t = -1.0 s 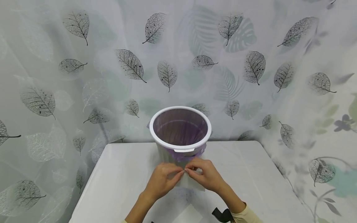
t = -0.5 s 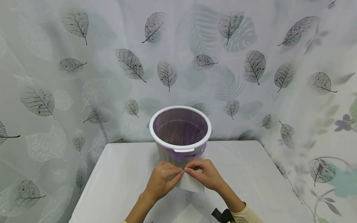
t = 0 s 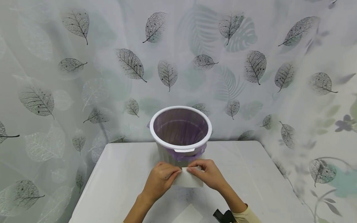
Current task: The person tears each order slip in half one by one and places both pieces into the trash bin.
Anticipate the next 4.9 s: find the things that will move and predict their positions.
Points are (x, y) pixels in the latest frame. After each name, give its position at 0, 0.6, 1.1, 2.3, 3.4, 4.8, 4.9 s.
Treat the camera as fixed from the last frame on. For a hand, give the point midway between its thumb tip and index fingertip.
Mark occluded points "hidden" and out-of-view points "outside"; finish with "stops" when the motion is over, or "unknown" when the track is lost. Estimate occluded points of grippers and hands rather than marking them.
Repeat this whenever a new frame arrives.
white paper order slip half: (193, 179) (195, 177) (195, 172) (204, 144) (196, 134) hidden hidden
white paper order slip half: (178, 180) (178, 178) (178, 176) (170, 144) hidden hidden hidden
left hand: (182, 173) (180, 172) (178, 170) (168, 140) (170, 131) (166, 170) (168, 172)
right hand: (189, 170) (191, 169) (195, 164) (206, 135) (199, 124) (207, 162) (205, 165)

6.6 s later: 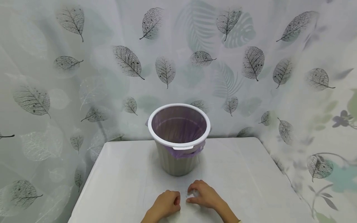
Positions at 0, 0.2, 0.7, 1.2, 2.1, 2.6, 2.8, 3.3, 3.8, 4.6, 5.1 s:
white paper order slip half: (190, 209) (189, 203) (187, 197) (190, 183) (190, 185) (192, 180) (197, 178) (200, 158) (198, 133) (194, 131) hidden
white paper order slip half: (178, 217) (177, 213) (175, 204) (177, 183) (172, 178) (172, 174) (171, 177) (163, 158) (166, 134) hidden hidden
left hand: (179, 207) (180, 199) (182, 192) (183, 183) (180, 176) (174, 172) (171, 168) (161, 151) (165, 130) (166, 125) (165, 126)
right hand: (189, 198) (189, 196) (186, 191) (185, 183) (188, 174) (193, 169) (197, 167) (202, 146) (201, 124) (197, 119) (195, 119)

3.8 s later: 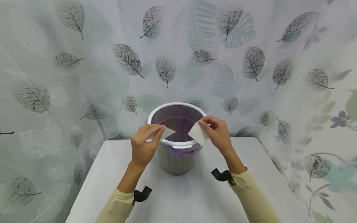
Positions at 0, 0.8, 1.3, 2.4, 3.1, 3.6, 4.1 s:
left hand: (165, 129) (166, 124) (165, 125) (160, 127) (152, 136) (155, 148) unknown
right hand: (201, 123) (197, 118) (195, 118) (200, 123) (208, 135) (206, 148) (205, 154)

